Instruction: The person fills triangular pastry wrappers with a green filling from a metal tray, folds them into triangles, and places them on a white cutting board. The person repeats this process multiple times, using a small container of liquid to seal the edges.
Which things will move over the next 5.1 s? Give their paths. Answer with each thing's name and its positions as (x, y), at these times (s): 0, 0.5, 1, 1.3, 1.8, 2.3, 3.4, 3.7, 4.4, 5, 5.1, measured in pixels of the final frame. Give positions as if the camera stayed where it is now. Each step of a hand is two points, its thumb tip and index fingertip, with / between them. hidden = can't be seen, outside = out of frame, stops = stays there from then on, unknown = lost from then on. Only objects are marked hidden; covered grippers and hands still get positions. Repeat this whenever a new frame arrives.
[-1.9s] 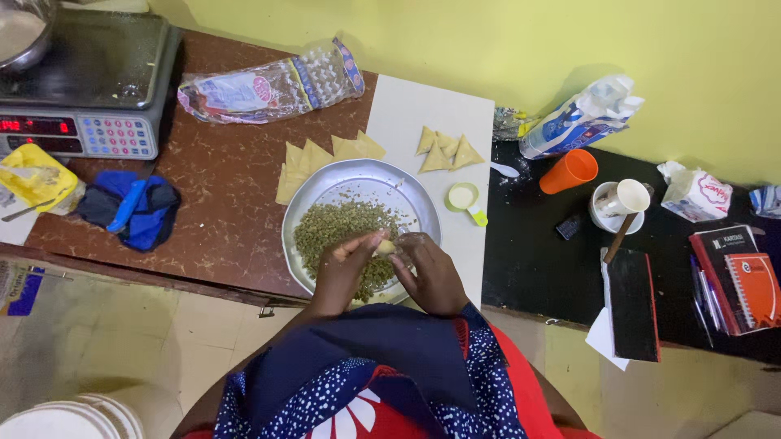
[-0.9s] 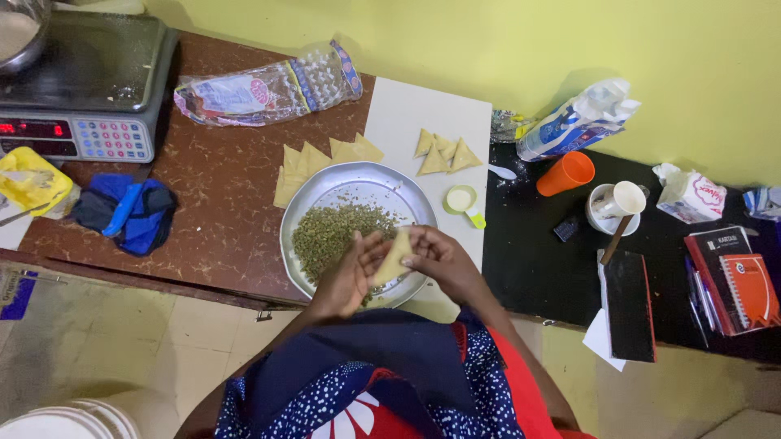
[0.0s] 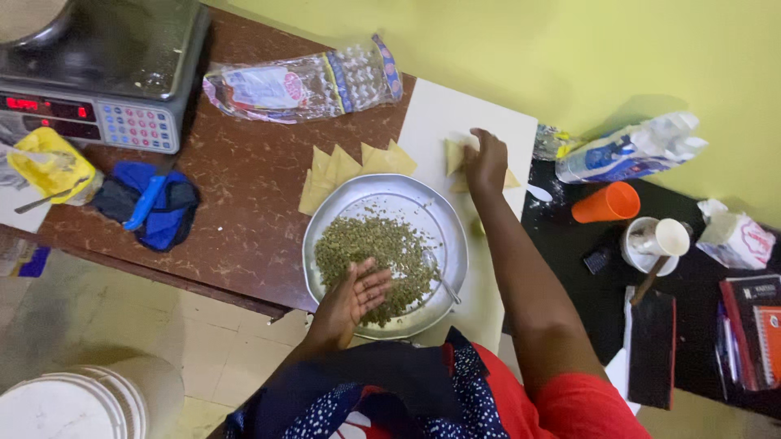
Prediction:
triangular samosa pastry wrapper: (402, 159) (406, 138) (392, 260) (390, 259) (368, 269) (350, 276) (357, 268) (378, 276) (391, 279) (386, 275) (382, 270)
metal spoon: (444, 284) (444, 284) (444, 284) (437, 278) (428, 271) (422, 258) (410, 255) (403, 294) (418, 295) (409, 300) (412, 282)
left hand: (351, 264)/(373, 260) (331, 266)/(349, 257) (390, 276)/(398, 280) (395, 280)/(397, 282) (395, 292)/(387, 285) (377, 293)/(357, 273) (377, 283)/(364, 263) (400, 297)/(389, 273) (399, 288)/(399, 262) (402, 289)/(395, 268) (409, 290)/(397, 269)
right hand: (469, 146)/(474, 133) (416, 145)/(426, 140) (394, 229)/(396, 212) (395, 273)/(399, 260) (426, 276)/(436, 272) (433, 255)/(437, 256) (439, 251)/(425, 244) (402, 295)/(394, 283) (421, 294)/(416, 287) (416, 293)/(411, 286) (438, 283)/(429, 277)

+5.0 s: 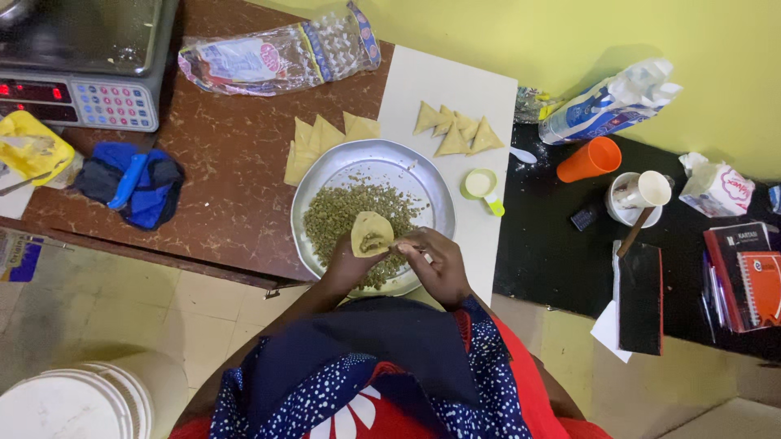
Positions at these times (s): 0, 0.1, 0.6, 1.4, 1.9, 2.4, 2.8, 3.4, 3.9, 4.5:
triangular samosa pastry wrapper: (371, 234) (366, 228) (343, 233) (367, 223) (369, 231) (361, 236) (351, 220) (366, 219) (368, 230) (368, 230)
metal spoon: (392, 246) (395, 234) (390, 231) (389, 221) (389, 244) (413, 220) (392, 234) (392, 221) (392, 243) (397, 239)
left hand: (389, 250)/(381, 231) (396, 248)/(383, 231) (348, 243)/(345, 222) (385, 246)/(382, 224) (381, 248)/(378, 221) (377, 247)/(367, 225) (357, 238)/(354, 213) (369, 242)/(368, 220) (371, 247)/(374, 220) (372, 249)/(374, 224)
right hand: (400, 243)/(394, 237) (421, 234)/(413, 231) (406, 228)/(398, 224) (413, 230)/(405, 222) (414, 252)/(405, 252) (443, 216)/(431, 218) (417, 228)/(407, 227) (412, 230)/(405, 221) (412, 250)/(401, 244) (421, 241)/(413, 239)

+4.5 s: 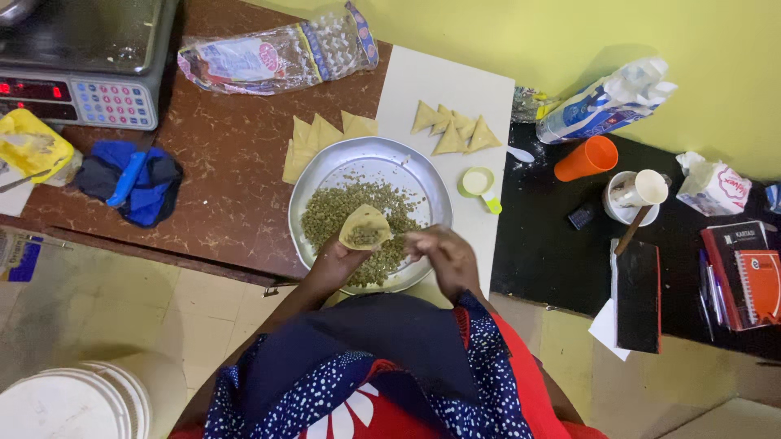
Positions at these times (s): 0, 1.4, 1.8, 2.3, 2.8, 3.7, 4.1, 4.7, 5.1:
metal spoon: (394, 237) (401, 226) (392, 240) (417, 213) (419, 237) (400, 232) (395, 241) (392, 244) (423, 222)
right hand: (418, 238)/(410, 237) (415, 239)/(410, 229) (411, 246)/(401, 236) (447, 226)/(435, 220) (436, 242)/(433, 239) (424, 245)/(413, 238) (418, 253)/(405, 246) (417, 259)/(403, 248) (450, 237)/(441, 238)

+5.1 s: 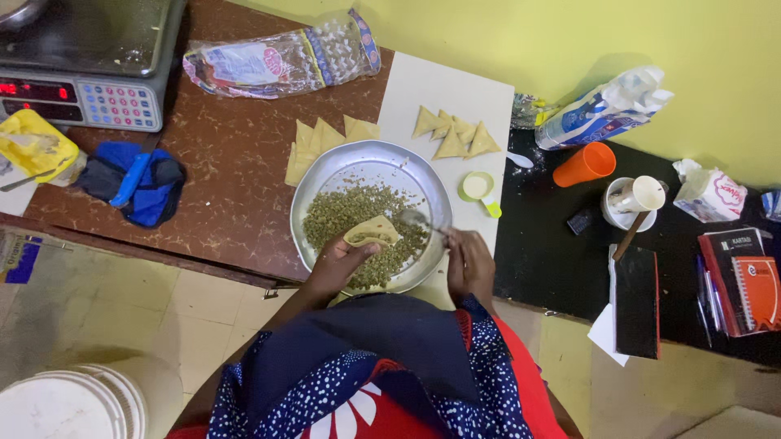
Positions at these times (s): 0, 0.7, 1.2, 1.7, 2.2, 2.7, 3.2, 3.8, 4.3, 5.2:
triangular samosa pastry wrapper: (372, 233) (391, 233) (393, 232) (394, 233) (392, 240) (381, 224) (384, 232) (382, 233) (382, 233) (373, 228)
left hand: (377, 246)/(385, 231) (383, 257)/(389, 231) (392, 245)/(395, 217) (396, 253)/(398, 233) (391, 253)/(395, 236) (385, 239)/(388, 243) (387, 241)/(380, 255) (393, 239)/(390, 243) (387, 239)/(390, 236) (381, 228)/(380, 225)
right hand: (454, 239)/(444, 240) (406, 222)/(408, 210) (399, 245)/(393, 231) (395, 246)/(391, 239) (391, 245)/(391, 237) (412, 237)/(409, 227) (398, 246)/(394, 238) (398, 244)/(407, 237) (394, 248)/(399, 244) (414, 231)/(409, 224)

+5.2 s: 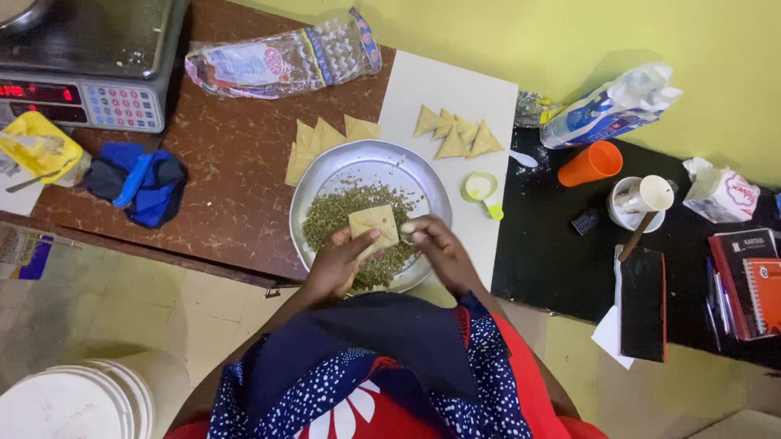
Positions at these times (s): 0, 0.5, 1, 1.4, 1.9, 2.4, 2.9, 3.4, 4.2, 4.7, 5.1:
triangular samosa pastry wrapper: (373, 228) (378, 230) (382, 239) (385, 245) (387, 249) (390, 253) (391, 254) (380, 238) stops
left hand: (382, 228)/(381, 225) (386, 233)/(387, 227) (385, 242)/(388, 236) (385, 249)/(391, 241) (384, 254)/(391, 244) (395, 260)/(397, 253) (396, 262)/(398, 260) (390, 244)/(390, 244) (384, 243)/(387, 246) (388, 242)/(390, 245) (392, 242)/(390, 238)
right hand: (415, 232)/(410, 225) (424, 242)/(398, 245) (436, 242)/(405, 235) (426, 253)/(402, 242) (433, 248)/(409, 230) (423, 246)/(396, 239) (471, 196)/(478, 192) (404, 244)/(390, 216) (398, 244)/(375, 228) (421, 237)/(402, 217) (419, 244)/(400, 219)

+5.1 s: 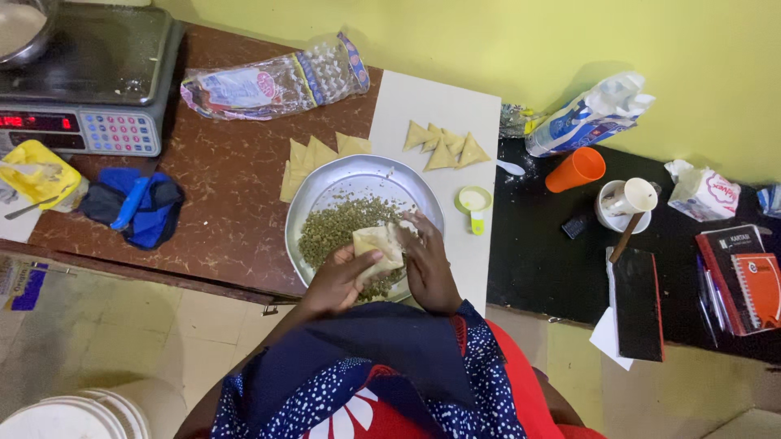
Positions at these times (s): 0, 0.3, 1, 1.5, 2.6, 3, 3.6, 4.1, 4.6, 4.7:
triangular samosa pastry wrapper: (378, 249) (377, 250) (382, 250) (368, 252) (386, 240) (382, 255) (379, 259) (396, 236) (388, 244) (387, 245)
left hand: (385, 250)/(383, 248) (379, 255)/(381, 246) (383, 253)/(386, 244) (344, 229)/(378, 228) (368, 238)/(373, 219) (374, 234)/(385, 223) (371, 231)/(379, 231) (372, 238)/(376, 230) (369, 232)/(374, 228) (369, 231)/(373, 227)
right hand: (411, 252)/(391, 228) (427, 207)/(441, 197) (418, 229)/(406, 232) (381, 265)/(374, 253) (388, 244)/(389, 222) (385, 256)/(387, 222) (383, 262)/(384, 231) (395, 249)/(408, 214) (390, 258)/(392, 225) (390, 261)/(392, 229)

